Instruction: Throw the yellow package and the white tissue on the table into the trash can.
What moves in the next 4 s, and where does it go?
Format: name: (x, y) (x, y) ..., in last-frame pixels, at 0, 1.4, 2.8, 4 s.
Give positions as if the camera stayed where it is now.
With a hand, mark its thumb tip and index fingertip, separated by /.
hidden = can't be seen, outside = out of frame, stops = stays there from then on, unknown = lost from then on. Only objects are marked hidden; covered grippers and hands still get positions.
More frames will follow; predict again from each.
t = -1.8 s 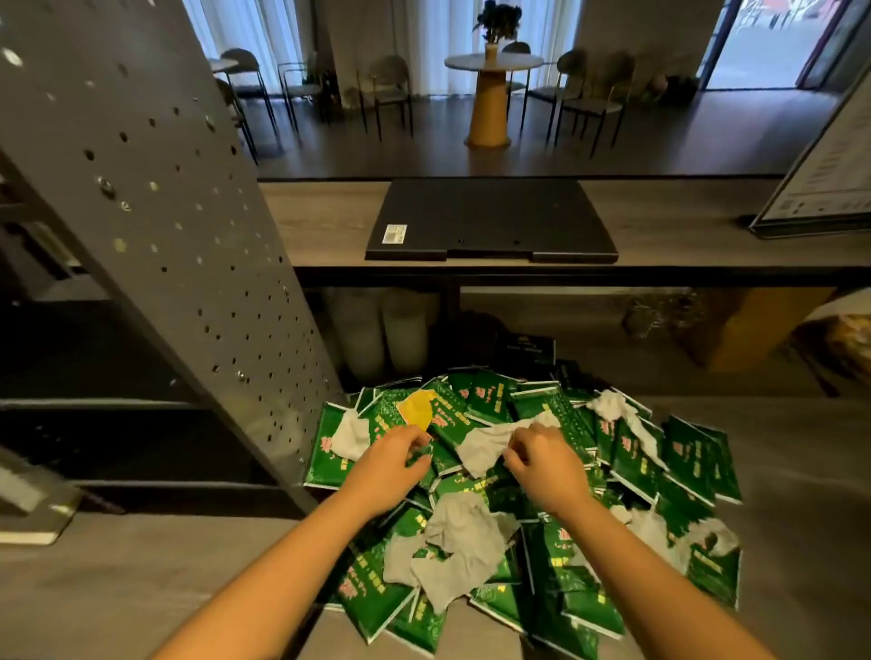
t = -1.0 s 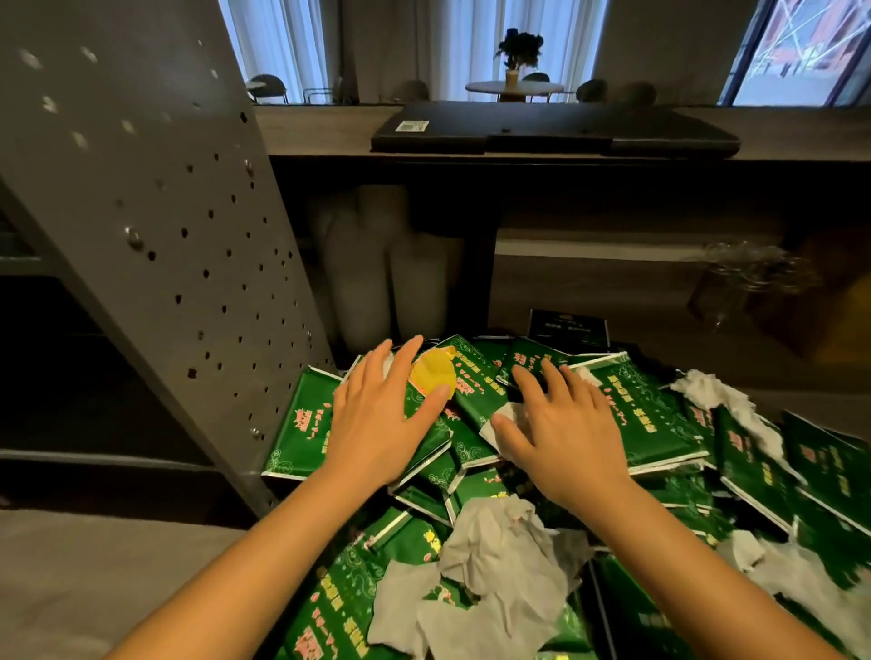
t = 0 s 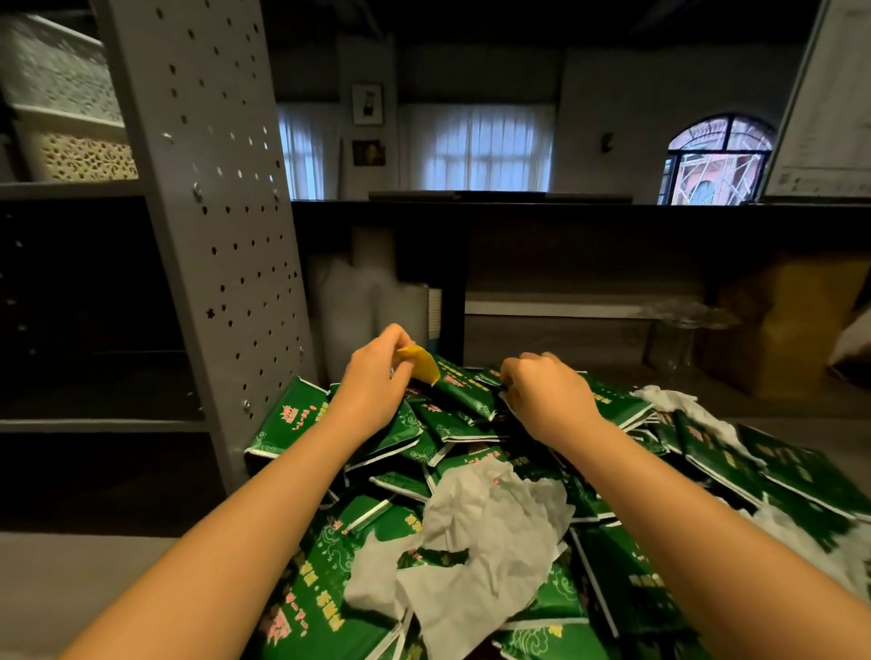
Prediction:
yellow wrapper: (421, 362) outside outside hidden
left hand: (409, 359)/(409, 358) outside outside outside
right hand: (501, 385)/(506, 376) outside outside outside

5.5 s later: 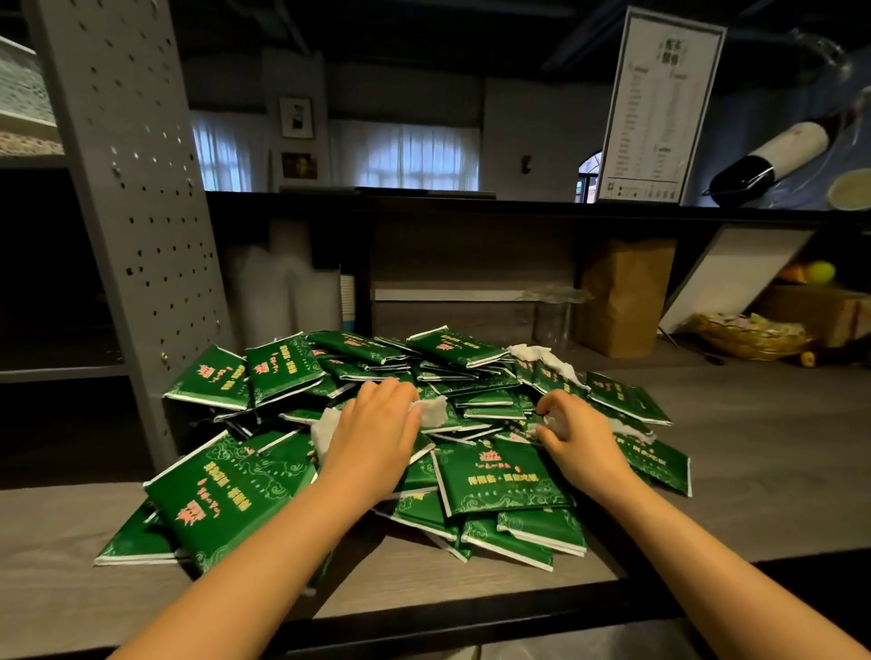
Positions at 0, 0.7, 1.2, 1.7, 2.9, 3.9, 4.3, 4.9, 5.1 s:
large crumpled white tissue: (381, 419) (453, 312) (453, 332) (450, 316) outside outside outside outside outside
torn white tissue: (599, 425) (553, 344) (542, 375) (538, 351) outside outside outside outside outside
long twisted white tissue: (544, 361) (544, 361) (518, 350) (528, 335) (13, 614) hidden hidden hidden hidden
left hand: (418, 391)/(416, 400) (442, 299)/(469, 292) (462, 351)/(459, 331) (452, 317)/(435, 339) outside unknown
right hand: (535, 419)/(534, 407) (533, 305)/(530, 309) (516, 350)/(524, 335) (524, 325)/(536, 352) outside outside outside outside outside

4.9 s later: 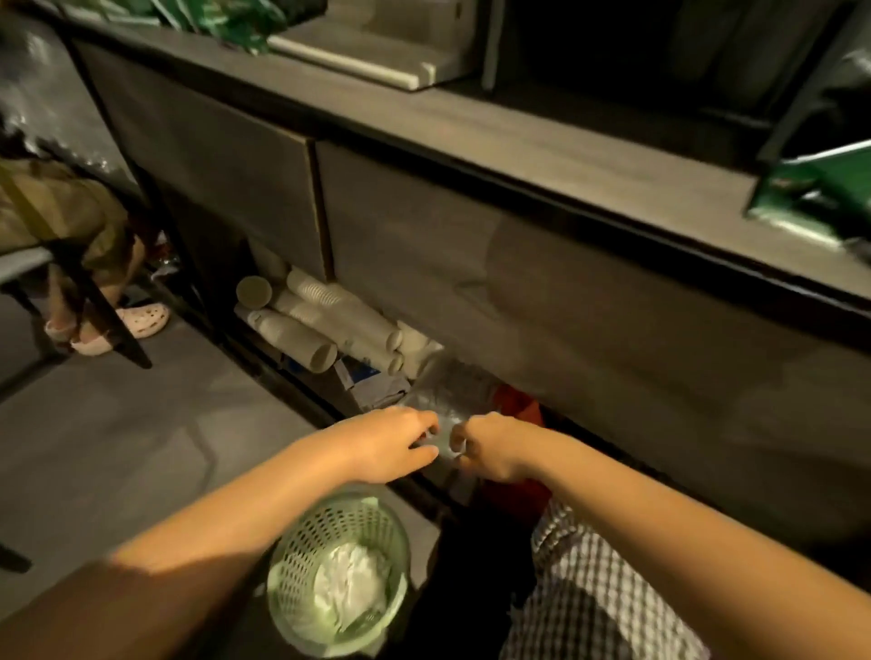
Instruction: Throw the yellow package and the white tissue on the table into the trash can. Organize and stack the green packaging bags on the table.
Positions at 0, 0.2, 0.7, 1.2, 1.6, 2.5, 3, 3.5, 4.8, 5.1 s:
left hand: (443, 445)/(444, 436) (543, 424)/(540, 409) outside outside outside outside outside outside outside outside
right hand: (451, 455)/(450, 447) (541, 426)/(527, 423) outside outside outside outside outside outside outside outside

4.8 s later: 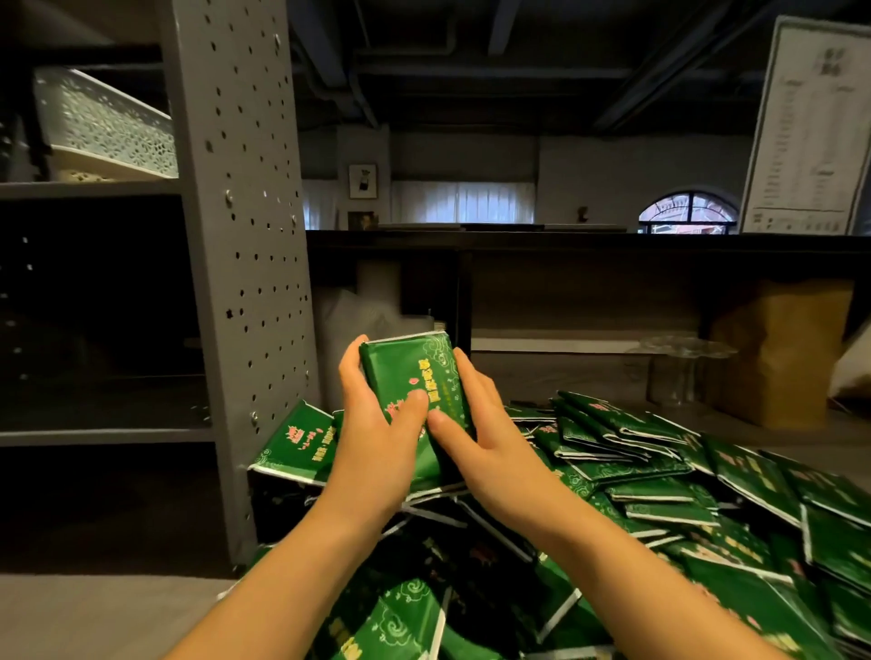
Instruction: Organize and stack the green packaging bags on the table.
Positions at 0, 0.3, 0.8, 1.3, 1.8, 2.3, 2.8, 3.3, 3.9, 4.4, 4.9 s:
green packet: (415, 406) (362, 384) (350, 347) (359, 372) (349, 391) hidden hidden hidden hidden hidden hidden
green packet: hidden (403, 461) (383, 445) (445, 369) (409, 395) (363, 396) (344, 397) (379, 404) (392, 415) hidden hidden
green packet: hidden hidden hidden hidden hidden (442, 409) (425, 409) (482, 422) (456, 406) (432, 426) (467, 447)
left hand: (419, 390)/(382, 329) (359, 365)/(312, 291) (352, 363)/(313, 277) (358, 362)/(336, 309) (369, 357)/(379, 338) (368, 375)/(325, 309) (363, 375)/(316, 301) (381, 385)/(363, 343) (400, 388)/(394, 345) (430, 402)/(384, 338) (460, 418)/(428, 343)
right hand: (426, 405)/(438, 336) (467, 400)/(457, 364) (376, 428)/(411, 411) (464, 361)/(456, 347) (420, 390)/(423, 337) (468, 370)/(457, 343) (414, 415)/(426, 390) (467, 416)/(484, 389) (452, 404)/(449, 358) (476, 385)/(460, 367) (606, 398)/(623, 412)

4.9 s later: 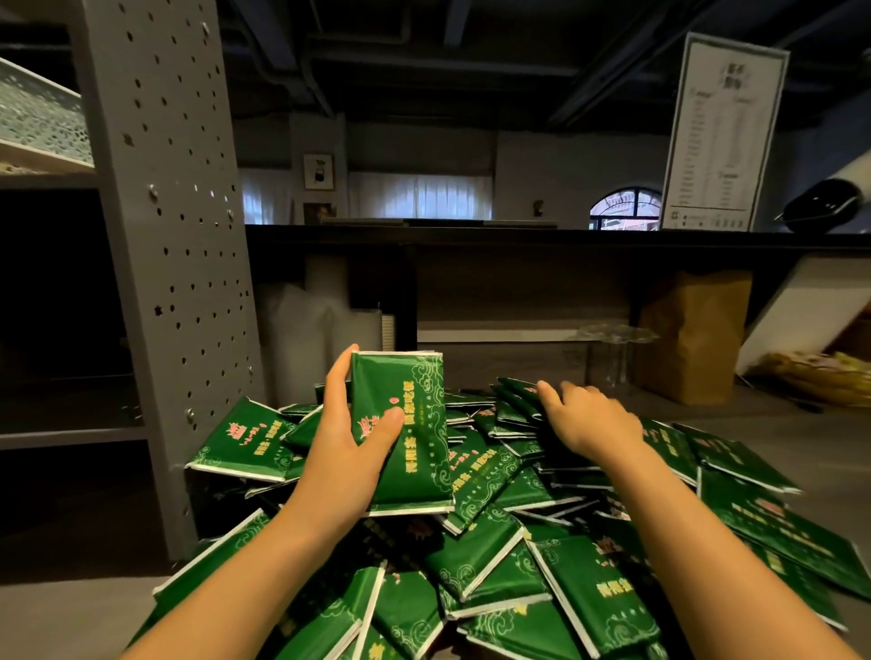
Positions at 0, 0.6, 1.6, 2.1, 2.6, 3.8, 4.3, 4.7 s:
green packet: (401, 430) (403, 428) (381, 414) (346, 398) hidden hidden hidden hidden
green packet: (524, 401) (505, 413) (515, 402) (410, 388) (367, 409) (370, 393) (371, 401) (374, 402)
green packet: hidden hidden hidden (513, 410) (513, 410) (510, 350) (490, 426) (481, 351)
left hand: (397, 404)/(366, 335) (397, 405)/(365, 329) (377, 390)/(360, 356) (370, 387)/(367, 366) (375, 381)/(336, 343) (376, 376)/(343, 342) stops
right hand: (539, 382)/(557, 394) (502, 413)/(538, 370) (502, 406)/(514, 367) (407, 399)/(409, 345) (390, 399)/(386, 344) (518, 351)/(513, 335) (491, 429)/(506, 399) (489, 350)/(494, 299)

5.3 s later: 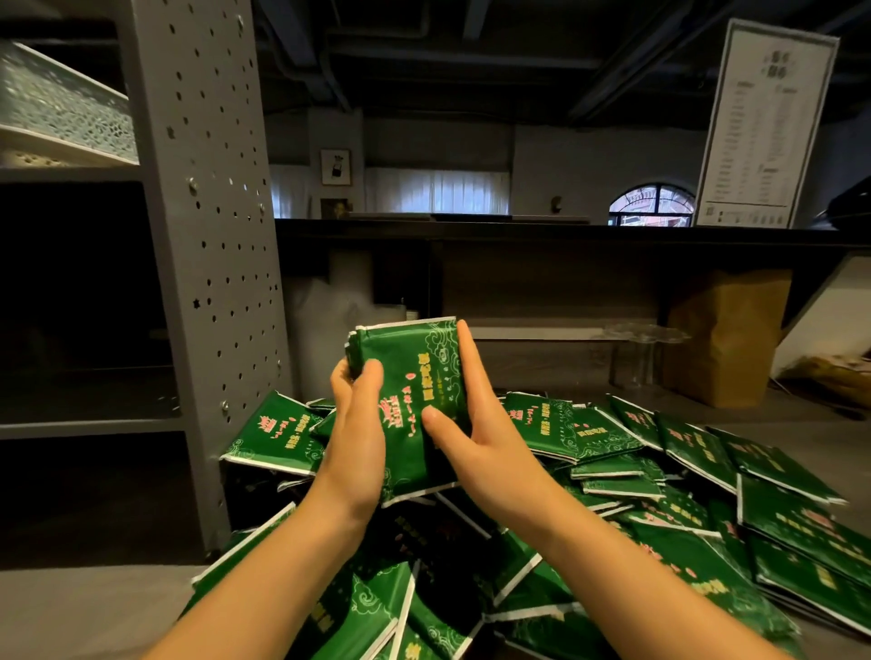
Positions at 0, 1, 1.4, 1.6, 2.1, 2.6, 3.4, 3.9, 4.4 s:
green packet: (542, 425) (529, 415) (552, 348) (506, 341) (414, 400) (405, 394) (405, 393) (399, 395) hidden
green packet: hidden hidden (534, 428) (534, 428) (534, 428) (532, 422) (530, 416) (508, 342) (406, 395)
left hand: (384, 360)/(390, 349) (411, 379)/(372, 326) (399, 383)/(379, 345) (393, 380)/(380, 346) (373, 363)/(364, 334) (398, 369)/(354, 322) (399, 367)/(354, 317) (386, 373)/(385, 342) (362, 358)/(346, 327)
right hand: (421, 406)/(460, 315) (527, 424)/(558, 351) (566, 355)/(554, 323) (518, 352)/(512, 309) (428, 404)/(443, 331) (477, 371)/(463, 344) (538, 429)/(555, 340) (514, 363)/(522, 299) (421, 416)/(435, 339)

